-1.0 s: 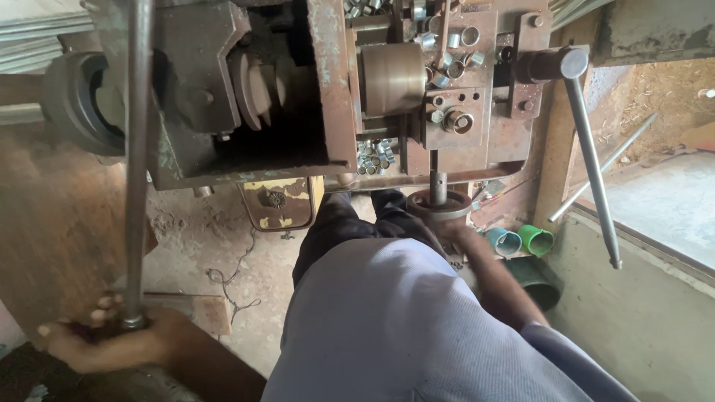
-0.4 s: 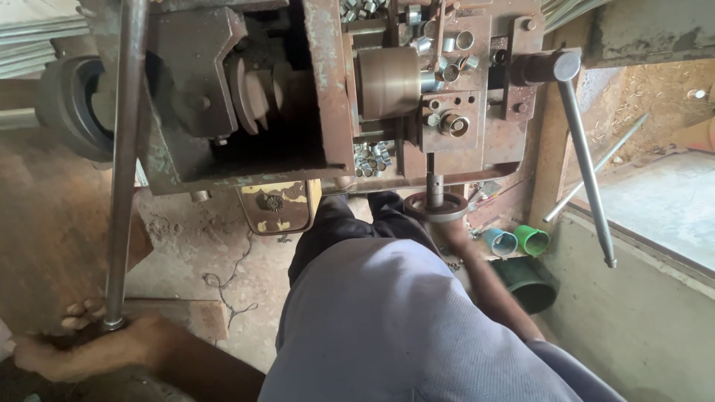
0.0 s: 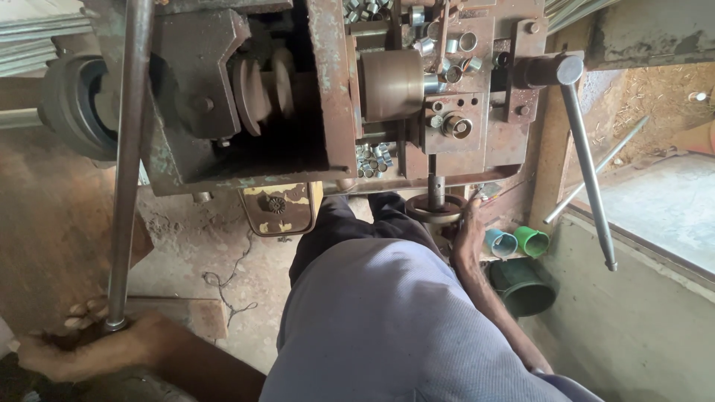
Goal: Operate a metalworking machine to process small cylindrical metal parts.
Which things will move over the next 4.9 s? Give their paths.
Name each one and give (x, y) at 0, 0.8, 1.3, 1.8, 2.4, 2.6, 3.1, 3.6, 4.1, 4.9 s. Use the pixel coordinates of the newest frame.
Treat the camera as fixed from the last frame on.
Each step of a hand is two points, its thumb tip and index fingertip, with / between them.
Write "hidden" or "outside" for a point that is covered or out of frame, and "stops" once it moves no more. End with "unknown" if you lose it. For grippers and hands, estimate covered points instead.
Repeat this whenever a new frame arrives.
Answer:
left hand: (75, 321)/(31, 331) (78, 316)/(31, 331) (91, 306)/(38, 334) (88, 305)/(34, 331) (80, 313)/(33, 332) (83, 313)/(32, 334) (94, 303)/(38, 332) (86, 312)/(35, 327) (87, 308)/(30, 331) (79, 315)/(31, 338)
right hand: (478, 201)/(450, 198) (418, 209)/(415, 206) (415, 222)/(412, 213) (439, 224)/(430, 221) (483, 198)/(452, 196) (489, 197)/(455, 197) (455, 202)/(437, 211) (443, 228)/(429, 226) (423, 224)/(411, 214) (491, 197)/(456, 201)

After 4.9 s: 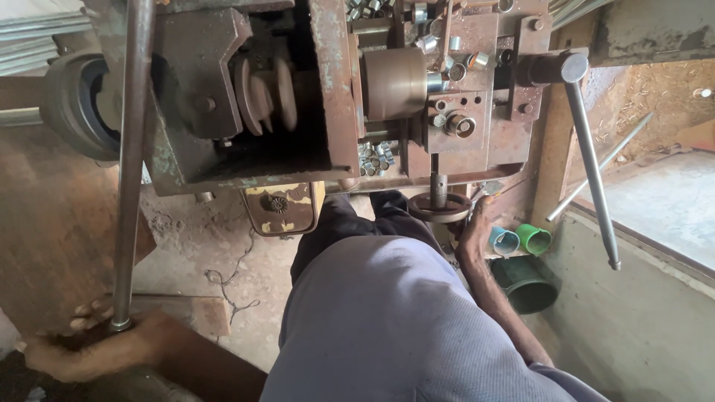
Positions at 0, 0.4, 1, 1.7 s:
left hand: (78, 316)/(30, 340) (81, 313)/(38, 337) (97, 306)/(31, 339) (89, 317)/(45, 329)
right hand: (490, 199)/(455, 202) (493, 198)/(457, 206) (421, 211)/(419, 211) (414, 214)/(413, 200)

